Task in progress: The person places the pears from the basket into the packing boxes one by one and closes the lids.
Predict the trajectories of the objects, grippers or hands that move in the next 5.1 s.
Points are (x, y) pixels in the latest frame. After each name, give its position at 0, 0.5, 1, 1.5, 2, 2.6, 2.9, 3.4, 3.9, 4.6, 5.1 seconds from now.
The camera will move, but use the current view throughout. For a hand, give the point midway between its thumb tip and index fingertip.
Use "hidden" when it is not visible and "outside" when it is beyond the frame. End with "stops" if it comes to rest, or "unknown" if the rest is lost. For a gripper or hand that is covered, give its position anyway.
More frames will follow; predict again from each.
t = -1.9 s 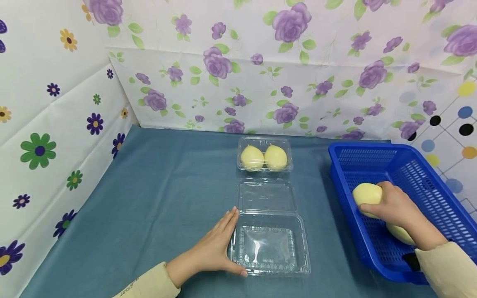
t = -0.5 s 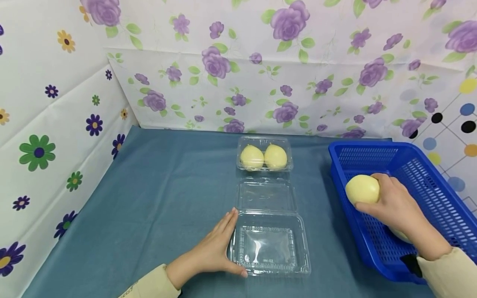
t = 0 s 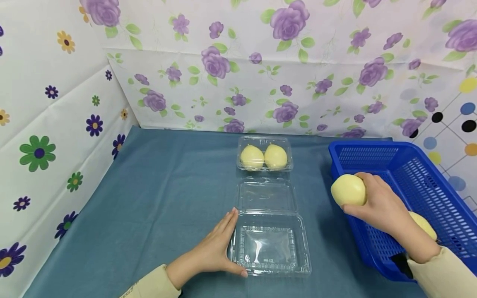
pale yellow pear: (349, 191) (334, 195) (326, 198) (314, 202) (299, 206) (286, 215) (279, 217) (269, 222) (262, 228) (256, 236) (254, 244)
right hand: (342, 190) (327, 193) (318, 195) (308, 200) (294, 204) (279, 213) (273, 216) (264, 220) (256, 226) (250, 235) (248, 241)

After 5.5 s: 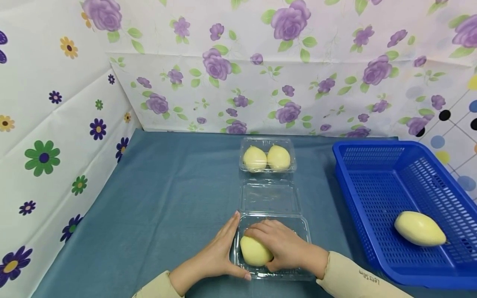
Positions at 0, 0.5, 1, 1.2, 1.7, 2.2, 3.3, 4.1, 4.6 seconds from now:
right hand: (251, 246) (253, 247) (255, 244) (256, 242) (257, 234) (265, 219) (305, 199) (334, 185) (356, 178)

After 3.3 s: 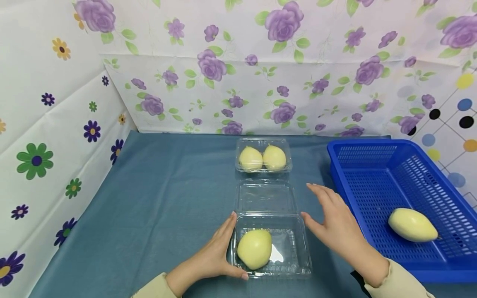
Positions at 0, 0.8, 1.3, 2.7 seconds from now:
right hand: (301, 198) (328, 183) (350, 176) (388, 178)

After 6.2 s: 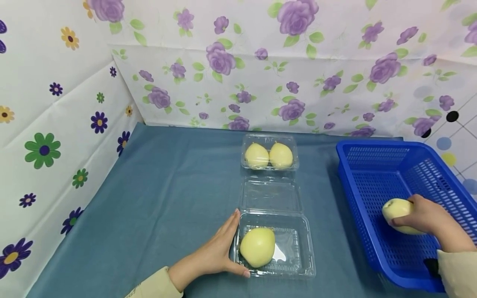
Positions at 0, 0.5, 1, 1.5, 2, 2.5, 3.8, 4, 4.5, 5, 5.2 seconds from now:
pale yellow pear: hidden (401, 213) (395, 207) (388, 200) (380, 198) (368, 202) (327, 221) (320, 223) (303, 230) (297, 235) (295, 236)

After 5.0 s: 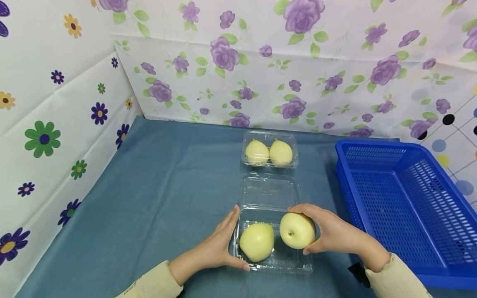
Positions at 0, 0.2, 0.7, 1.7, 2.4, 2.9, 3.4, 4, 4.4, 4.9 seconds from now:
pale yellow pear: (297, 230) (295, 232) (290, 237) stops
right hand: (290, 229) (289, 230) (284, 236) (284, 237) (283, 237) (282, 243) (283, 217) (301, 196) (296, 198) (294, 200)

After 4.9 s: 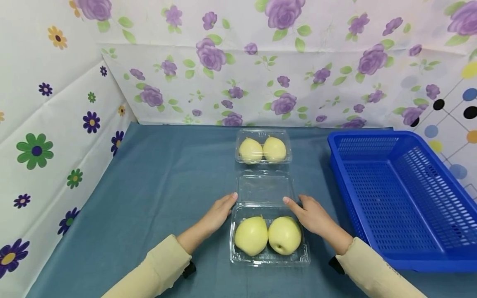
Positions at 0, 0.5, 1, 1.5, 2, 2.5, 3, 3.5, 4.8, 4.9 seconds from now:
pale yellow pear: (251, 236) (251, 236) (251, 239) (251, 239) (251, 232) (250, 224) (250, 217) (249, 213) stops
pale yellow pear: (284, 235) (285, 236) (284, 239) (284, 238) (284, 230) (283, 224) (282, 217) (280, 213) stops
clear plastic clamshell box: (268, 219) (269, 218) (268, 218) (268, 216) (267, 209) (266, 201) (266, 195) (265, 192) (265, 197) (265, 197)
left hand: (234, 193) (234, 193) (233, 195) (232, 194) (233, 189) (233, 183) (234, 177) (232, 174) stops
right hand: (288, 196) (289, 195) (289, 194) (290, 191) (290, 186) (290, 181) (288, 177) (288, 175) (299, 169) (299, 168)

